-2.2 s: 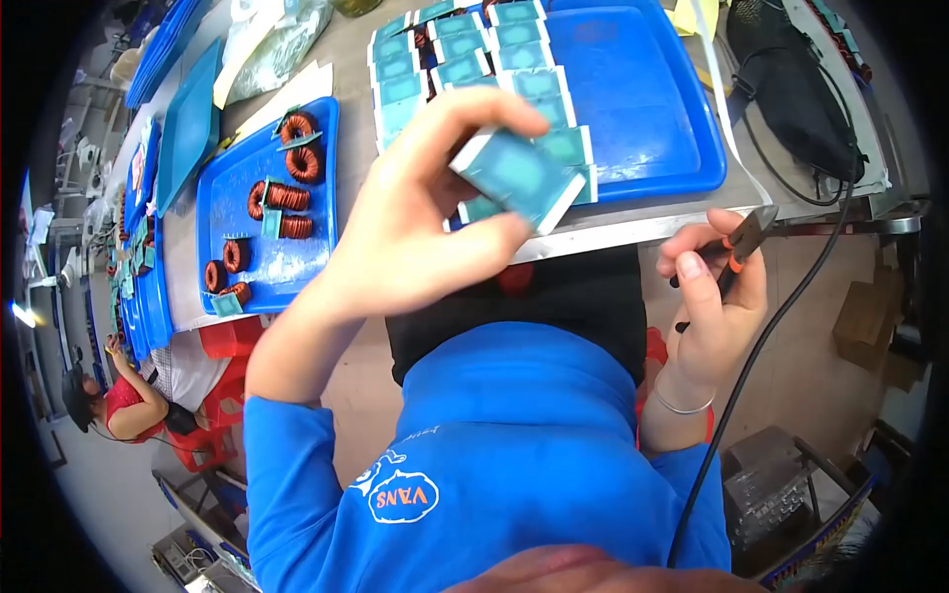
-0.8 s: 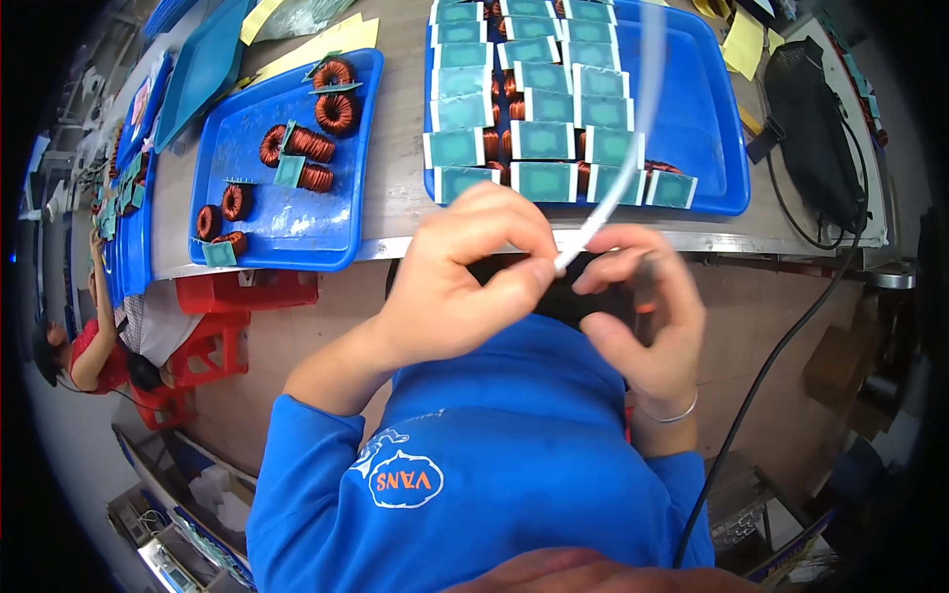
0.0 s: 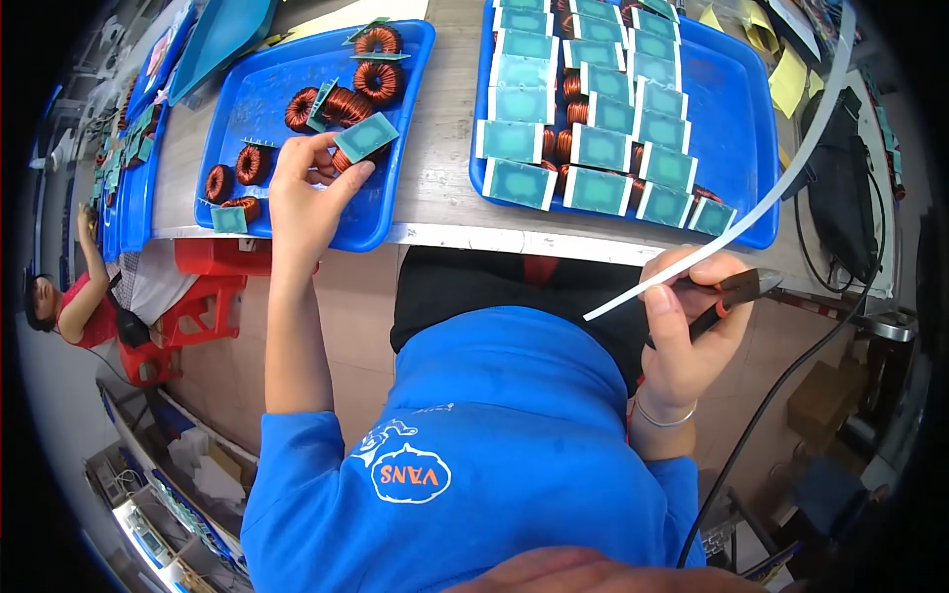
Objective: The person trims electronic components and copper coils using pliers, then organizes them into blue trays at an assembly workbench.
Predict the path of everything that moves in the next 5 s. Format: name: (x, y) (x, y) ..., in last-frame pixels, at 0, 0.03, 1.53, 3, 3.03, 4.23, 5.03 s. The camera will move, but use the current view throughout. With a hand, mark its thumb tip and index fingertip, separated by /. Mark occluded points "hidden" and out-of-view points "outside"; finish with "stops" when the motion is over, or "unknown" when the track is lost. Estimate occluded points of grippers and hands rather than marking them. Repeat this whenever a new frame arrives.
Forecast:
black and orange cutting pliers: (727, 294) (725, 293) (730, 296) (630, 315) (617, 317) (577, 319) (741, 277)
long white tape strip: (784, 181) (785, 185) (749, 205) (652, 181) (651, 182) (448, 112) (784, 137)
copper coil on green board: (363, 141) (366, 140) (580, 287) (533, 259) (531, 262) (526, 309) (565, 313)
left hand: (358, 167)/(334, 131) (361, 166)/(338, 135) (572, 339)/(594, 227) (553, 296)/(537, 207) (552, 295)/(536, 209) (554, 298)/(555, 285) (585, 360)/(592, 238)
right hand: (647, 298)/(697, 272) (646, 298)/(695, 272) (646, 304)/(697, 264) (611, 330)/(626, 291) (607, 334)/(618, 296) (588, 341)/(584, 302) (664, 280)/(712, 256)

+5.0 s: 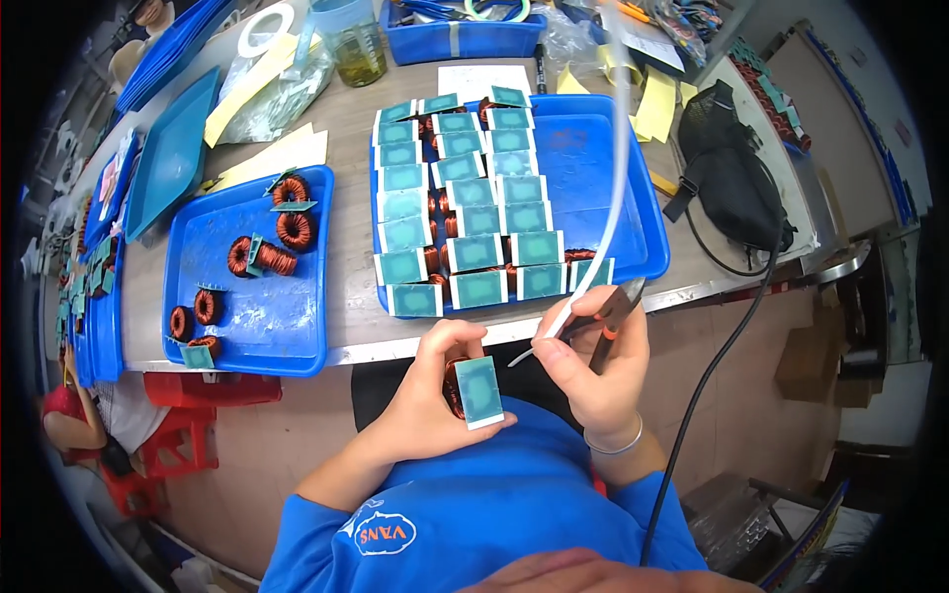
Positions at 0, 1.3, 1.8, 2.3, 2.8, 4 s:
black and orange cutting pliers: (611, 317) (575, 317) (575, 323) (569, 337) (585, 324) (541, 355)
long white tape strip: (618, 185) (550, 227) (547, 239) (557, 244) (568, 239) (513, 261)
copper coil on green board: (476, 391) (467, 357) (467, 358) (466, 361) (468, 364) (428, 365)
left hand: (511, 424)/(482, 327) (482, 410)/(468, 307) (479, 409)/(469, 310) (487, 398)/(473, 317) (488, 399)/(472, 322) (469, 381)/(428, 319)
right hand: (543, 344)/(578, 311) (514, 357)/(535, 309) (511, 362)/(531, 314) (510, 363)/(538, 308) (520, 352)/(573, 253) (531, 377)/(528, 338)

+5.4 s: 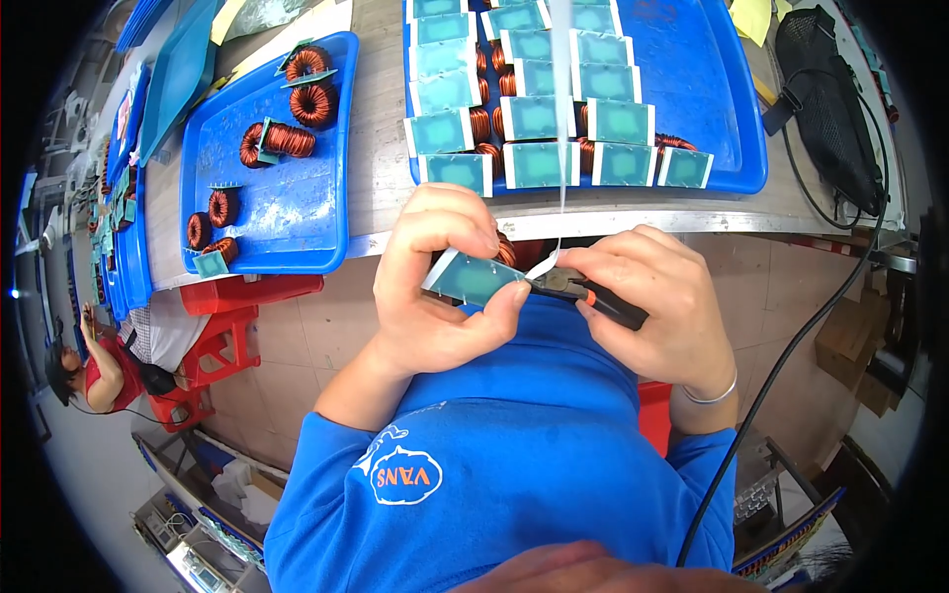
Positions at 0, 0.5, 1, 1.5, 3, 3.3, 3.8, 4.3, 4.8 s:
black and orange cutting pliers: (581, 289) (643, 268) (761, 256) (727, 244) (555, 280) (618, 256) (684, 209) stops
long white tape strip: (564, 133) (751, 147) hidden (792, 143) (628, 81) (593, 113) (700, 110) (694, 126) (685, 127)
copper coil on green board: (476, 277) (494, 262) (689, 85) (688, 125) stops
copper coil on green board: (291, 141) (291, 141) (291, 141) (291, 141) (273, 133) (261, 161) (495, 261) stops
left hand: (522, 283)/(487, 242) (539, 279)/(516, 218) (690, 107)/(715, 65) (706, 153)/(724, 130) (307, 120)/(263, 116) (262, 171)/(256, 135) (528, 340)/(492, 181) (519, 326)/(505, 208) (519, 319)/(499, 203)
right hand: (593, 300)/(573, 259) (641, 290)/(634, 240) (723, 267)/(738, 210) (691, 268)/(693, 209) (545, 299)/(542, 282) (549, 302)/(569, 190) (602, 249)/(617, 189) (602, 243)/(623, 203) (597, 238)/(613, 202)

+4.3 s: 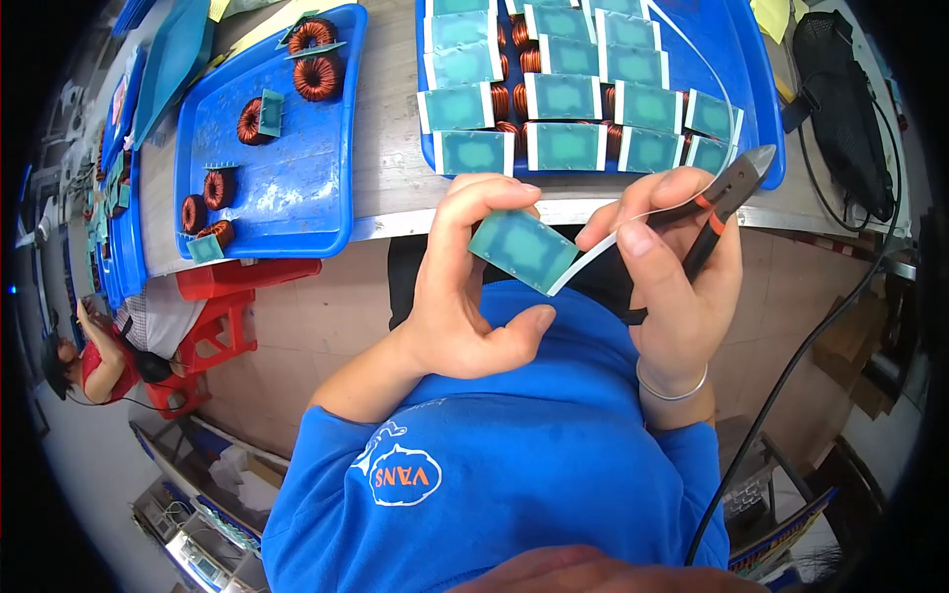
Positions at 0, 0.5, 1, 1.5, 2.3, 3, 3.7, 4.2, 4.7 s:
black and orange cutting pliers: (718, 205) (711, 204) (709, 202) (698, 200) (621, 265) (569, 279) (572, 302) (763, 228) (736, 210)
long white tape strip: (731, 119) (722, 119) (717, 118) (704, 119) (610, 102) (589, 106) (596, 113) (715, 109) (686, 112)
copper coil on green board: (523, 251) (525, 250) (527, 249) (523, 259) (431, 233) (456, 258) (454, 285) (526, 269) (545, 266)
left hand: (535, 317)/(527, 192) (537, 310)/(521, 185) (532, 312)/(528, 191) (538, 311)/(529, 203) (478, 282)/(440, 181) (497, 268)/(478, 225) (515, 277)/(511, 265) (565, 320)/(531, 181) (562, 327)/(548, 202)
right hand: (632, 233)/(654, 192) (627, 228)/(645, 190) (625, 226)/(642, 188) (618, 225)/(634, 183) (594, 287)/(602, 231) (571, 297)/(551, 247) (572, 320)/(562, 279) (669, 241)/(720, 204) (652, 242)/(689, 194)

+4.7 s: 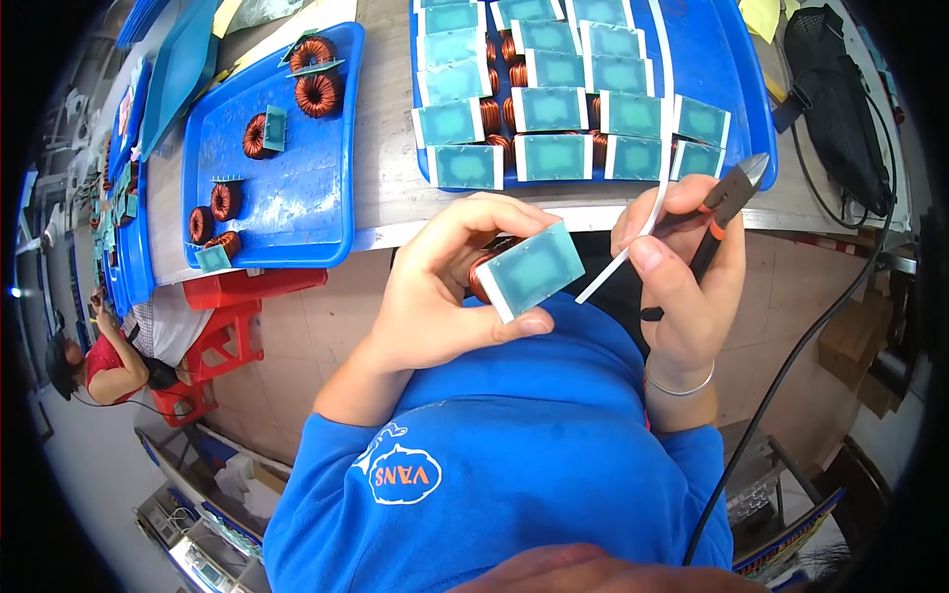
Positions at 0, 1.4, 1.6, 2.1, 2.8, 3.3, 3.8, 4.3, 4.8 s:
black and orange cutting pliers: (719, 212) (670, 222) (668, 222) (664, 216) (569, 296) (629, 261) (815, 275) (807, 254) (590, 289)
long white tape strip: (667, 119) (652, 133) (649, 132) (640, 142) (621, 127) (614, 74) (788, 104) (731, 99) (629, 107)
copper coil on green board: (529, 271) (526, 263) (525, 267) (489, 270) (467, 274) (475, 253) outside (693, 84) (678, 67)
left hand: (552, 331)/(537, 211) (537, 319)/(538, 204) (538, 319)/(541, 216) (514, 318)/(507, 224) (506, 287)/(496, 244) (502, 278)/(503, 206) (672, 13)/outside (688, 76)/(709, 47) (556, 262)/(570, 246)
right hand: (638, 246)/(673, 199) (590, 255)/(621, 206) (591, 254)/(618, 207) (608, 243)/(634, 184) (571, 314)/(552, 269) (612, 278)/(611, 229) (780, 271)/(815, 231) (767, 256)/(798, 217) (594, 290)/(585, 253)

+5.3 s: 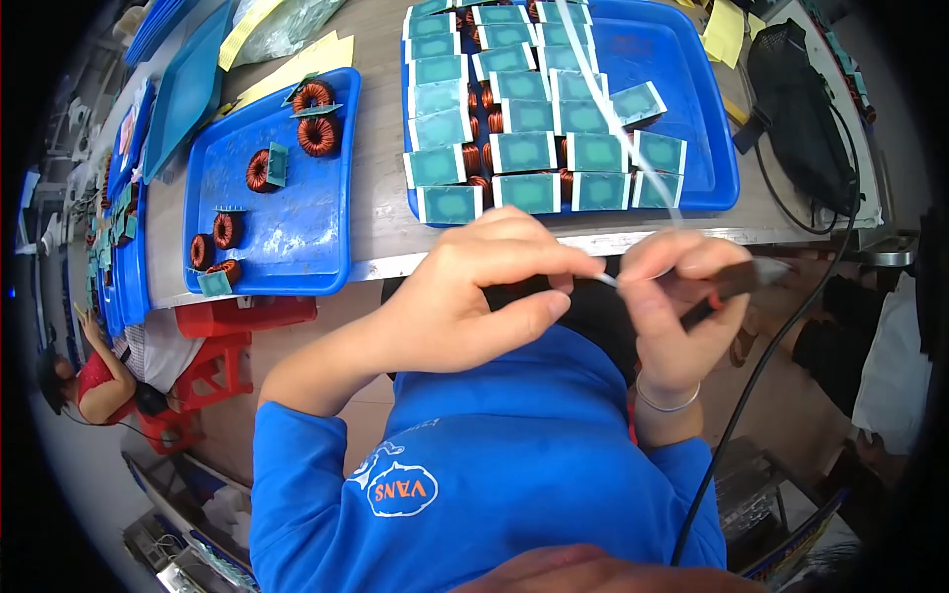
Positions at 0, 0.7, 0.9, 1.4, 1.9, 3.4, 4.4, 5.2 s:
black and orange cutting pliers: (718, 288) (730, 276) (714, 284) (665, 255) (650, 252) (622, 269) (546, 317) (616, 287)
long white tape strip: (620, 136) (642, 126) (621, 132) (572, 157) (627, 159) (589, 165) (561, 166) (562, 166)
copper coil on green board: (317, 133) (317, 126) (317, 127) (434, 245) (507, 282) (498, 286) (454, 286) (451, 307)
left hand: (550, 300)/(583, 264) (333, 131)/(300, 134) (332, 135)/(304, 127) (418, 273)/(431, 163) (526, 330)/(503, 207) (498, 337)/(497, 227) (486, 306)/(462, 236) (499, 310)/(497, 299)
right hand: (629, 287)/(690, 263) (655, 282)/(712, 245) (637, 289)/(691, 251) (596, 297)/(626, 235) (578, 288)/(610, 236) (564, 282)/(591, 223) (547, 327)/(528, 290) (556, 330)/(569, 280)

